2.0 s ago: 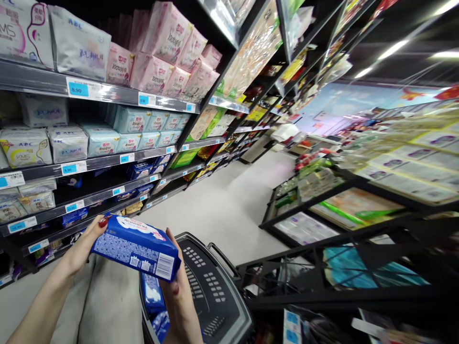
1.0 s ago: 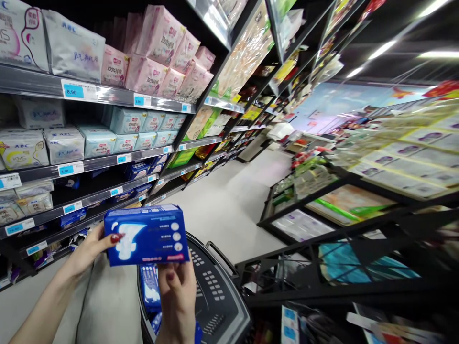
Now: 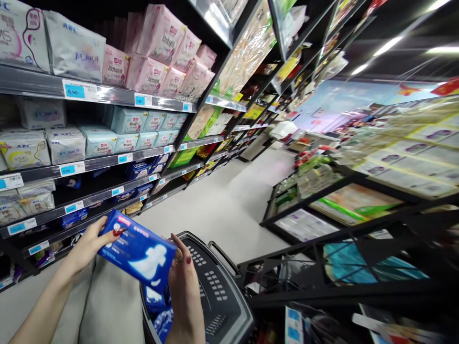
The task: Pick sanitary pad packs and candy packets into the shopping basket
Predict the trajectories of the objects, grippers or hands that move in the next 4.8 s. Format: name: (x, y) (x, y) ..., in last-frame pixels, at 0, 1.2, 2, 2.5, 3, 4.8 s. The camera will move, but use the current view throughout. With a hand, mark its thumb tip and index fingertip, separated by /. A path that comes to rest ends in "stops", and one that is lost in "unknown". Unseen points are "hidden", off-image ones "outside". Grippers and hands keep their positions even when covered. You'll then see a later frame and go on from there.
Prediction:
blue sanitary pad pack: (138, 250) (142, 251) (139, 246) (142, 250) (143, 288) hidden
left hand: (123, 228)/(123, 223) (116, 221)/(119, 218) (117, 224)/(118, 216) (115, 242)/(118, 216) (107, 285)/(119, 246) (113, 177)/(108, 167)
right hand: (184, 250)/(171, 236) (168, 259)/(173, 243) (170, 251)/(164, 232) (170, 268)/(169, 238) (199, 316)/(184, 278) unknown

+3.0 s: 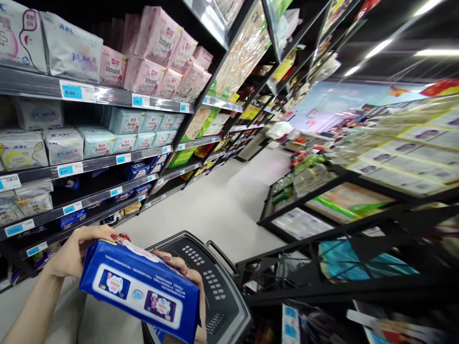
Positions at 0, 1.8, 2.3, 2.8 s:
left hand: (105, 286)/(117, 246) (112, 177)/(106, 167) unknown

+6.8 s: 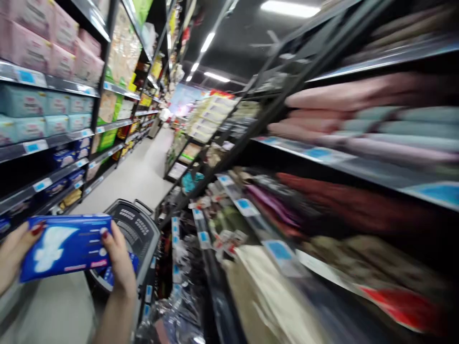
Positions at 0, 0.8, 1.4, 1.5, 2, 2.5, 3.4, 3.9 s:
blue sanitary pad pack: (67, 247) (70, 248) (47, 216) (46, 217) (49, 234) (49, 233) (48, 233) (48, 238)
left hand: (46, 228)/(47, 232) (28, 246)/(51, 234) (32, 219)/(27, 208) (33, 222)/(28, 211) (13, 220)/(23, 201) (19, 215)/(25, 207) (18, 215)/(26, 208) (15, 248)/(24, 207)
right hand: (102, 229)/(94, 222) (99, 230)/(93, 215) (83, 219)/(81, 206) (72, 220)/(72, 205) (80, 218)/(76, 213) (81, 217)/(74, 212) (81, 216)/(75, 212) (74, 240)/(81, 213)

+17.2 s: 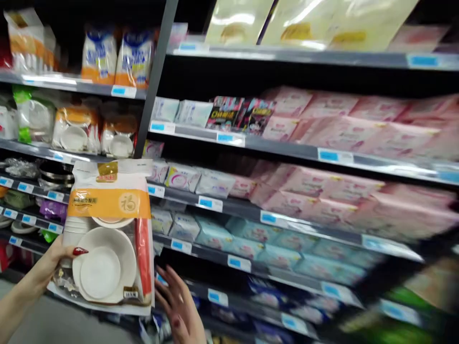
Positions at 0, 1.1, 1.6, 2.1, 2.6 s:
bag of disposable bowls with orange label: (108, 237) (135, 309) (139, 307) (147, 309) (147, 312)
left hand: (84, 251)/(89, 235) (114, 324)/(121, 300) (115, 322)/(123, 297) (114, 326)/(125, 301) (114, 330)/(128, 300)
right hand: (181, 315)/(167, 271) outside/(154, 320) outside/(159, 327) outside/(163, 331) outside/(165, 330)

